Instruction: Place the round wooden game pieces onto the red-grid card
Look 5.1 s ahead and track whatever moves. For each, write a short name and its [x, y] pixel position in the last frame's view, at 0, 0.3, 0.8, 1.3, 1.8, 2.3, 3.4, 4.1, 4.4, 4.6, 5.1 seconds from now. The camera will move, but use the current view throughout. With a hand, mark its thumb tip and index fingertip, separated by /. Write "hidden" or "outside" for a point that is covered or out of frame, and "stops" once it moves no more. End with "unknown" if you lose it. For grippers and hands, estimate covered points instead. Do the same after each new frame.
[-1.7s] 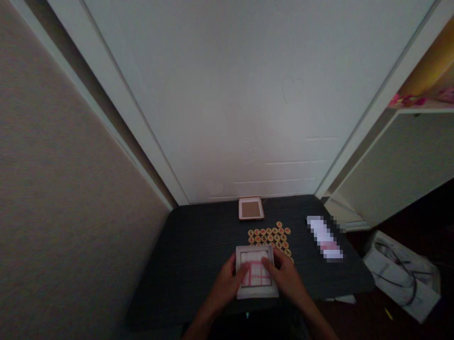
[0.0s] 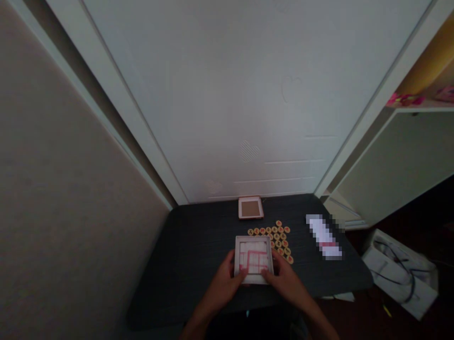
square white tray with red-grid card: [253, 260] [253, 257] [253, 257] [246, 253] [224, 244] [228, 247] stops
left hand: [250, 268]/[244, 250] [247, 265]/[242, 249] [245, 263]/[239, 248] [231, 260]/[230, 249] [213, 251]/[210, 245] [217, 251]/[214, 246] [225, 265]/[215, 239] stops
right hand: [262, 272]/[261, 251] [264, 270]/[261, 251] [264, 269]/[261, 250] [266, 261]/[263, 250] [293, 249]/[289, 247] [304, 250]/[302, 252] [298, 250]/[296, 249] [294, 253]/[292, 250] [289, 257]/[287, 251] [289, 256]/[287, 251] [293, 251]/[292, 246]

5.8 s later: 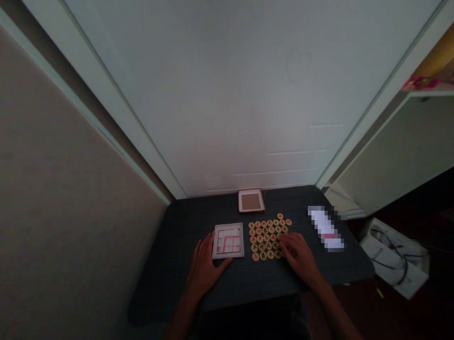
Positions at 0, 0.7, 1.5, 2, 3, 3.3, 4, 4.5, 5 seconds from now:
round wooden game piece: [262, 247] hidden hidden hidden hidden hidden [256, 244] [248, 245] [249, 250]
left hand: [227, 258]/[215, 234] [228, 258]/[216, 234] [228, 258]/[215, 234] [228, 258]/[216, 234] [228, 258]/[216, 234] [228, 258]/[216, 234] [228, 258]/[216, 234] [226, 252]/[228, 246] [253, 253]/[252, 250]
right hand: [283, 247]/[278, 241] [265, 254]/[259, 250] [262, 248]/[262, 250] [262, 248]/[262, 250] [260, 249]/[263, 248] [262, 247]/[262, 247] [256, 246]/[257, 245] [252, 250]/[251, 249] [255, 260]/[248, 250]

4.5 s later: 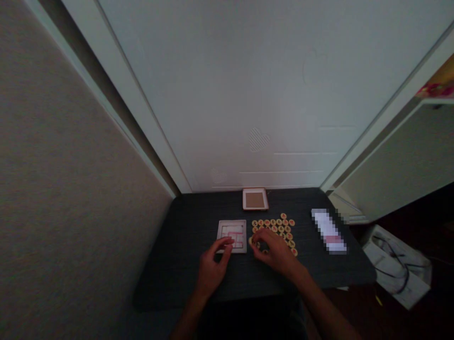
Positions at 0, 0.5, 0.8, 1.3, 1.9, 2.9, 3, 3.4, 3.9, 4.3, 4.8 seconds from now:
square white tray with red-grid card: [232, 236] [232, 236] [232, 236] [232, 236] [232, 236] [235, 256] [235, 259] stops
round wooden game piece: [251, 242] [252, 246] [258, 249] [263, 250] [267, 249] [276, 251] [276, 249] [275, 255] [265, 257] [251, 257] [236, 256]
left hand: [230, 246]/[231, 241] [256, 250]/[255, 247] [258, 250]/[258, 245] [260, 251]/[263, 246] [232, 234]/[233, 231] [223, 245]/[230, 237] [224, 248]/[231, 239] [226, 248]/[232, 239] [267, 261]/[265, 253] [253, 259]/[255, 258] [234, 259]/[238, 254]
right hand: [255, 247]/[254, 245] [258, 256]/[251, 246] [260, 257]/[255, 245] [263, 258]/[260, 246] [268, 253]/[266, 247] [276, 252]/[274, 246] [277, 252]/[274, 246] [274, 261]/[272, 248] [266, 266]/[262, 253] [252, 265]/[246, 257] [237, 265]/[232, 255]

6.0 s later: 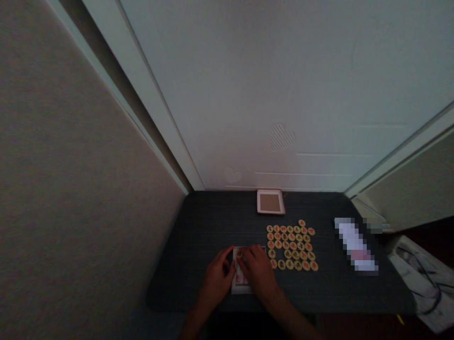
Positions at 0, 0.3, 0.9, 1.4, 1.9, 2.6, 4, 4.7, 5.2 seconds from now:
left hand: [234, 263]/[236, 248] [235, 262]/[237, 248] [235, 262]/[236, 247] [236, 258]/[237, 245] [240, 256]/[241, 243] [239, 253]/[242, 243] [237, 256]/[238, 241] [237, 251]/[240, 242] [249, 237]/[251, 229]
right hand: [242, 259]/[239, 255] [241, 259]/[239, 254] [243, 260]/[238, 258] [254, 258]/[247, 256] [299, 252]/[296, 254] [321, 255]/[319, 253] [314, 262]/[310, 254] [319, 259]/[312, 263] [333, 262]/[325, 261]

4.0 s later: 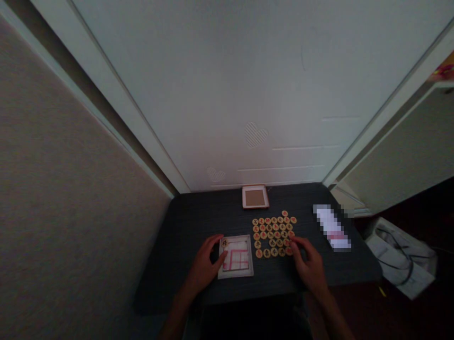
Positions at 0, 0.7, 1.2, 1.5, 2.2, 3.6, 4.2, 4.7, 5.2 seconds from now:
round wooden game piece: [255, 222] [255, 222] [255, 222] [255, 222] [255, 221] [236, 220] [245, 224] [260, 243] [264, 246]
left hand: [223, 251]/[224, 237] [223, 246]/[226, 238] [233, 232]/[236, 224] [254, 222]/[258, 220] [254, 220]/[256, 221] [238, 223]/[239, 219] [247, 229]/[248, 221] [264, 246]/[264, 245] [265, 252]/[268, 243]
right hand: [293, 246]/[290, 240] [297, 243]/[293, 248] [310, 245]/[304, 245] [316, 246]/[310, 246] [315, 245]/[309, 245] [313, 243]/[308, 244] [308, 245]/[303, 246] [269, 256]/[266, 249] [267, 254]/[265, 245]

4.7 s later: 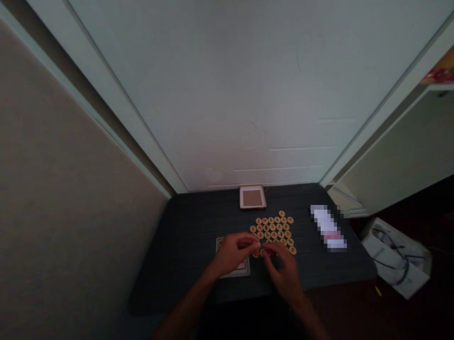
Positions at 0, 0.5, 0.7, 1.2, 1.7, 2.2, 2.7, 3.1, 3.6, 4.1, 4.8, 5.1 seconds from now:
round wooden game piece: [256, 244] [260, 247] [260, 247] [260, 247] [260, 248] [259, 247] [257, 249] [264, 243] [257, 244] [226, 248] [222, 253] [221, 257]
left hand: [260, 246]/[260, 245] [261, 252]/[264, 243] [260, 251]/[263, 242] [260, 251]/[261, 247] [259, 250]/[260, 245] [257, 251]/[257, 246] [255, 254]/[257, 248] [216, 244]/[218, 235] [218, 257]/[220, 240] [215, 257]/[223, 243] stops
right hand: [266, 256]/[262, 249] [263, 254]/[261, 245] [264, 253]/[261, 245] [263, 252]/[261, 246] [262, 254]/[260, 245] [261, 255]/[258, 242] [260, 255]/[258, 246] [267, 248]/[262, 243] [253, 248]/[256, 243] [227, 250]/[226, 249] [228, 255]/[222, 252] [226, 263]/[219, 257]

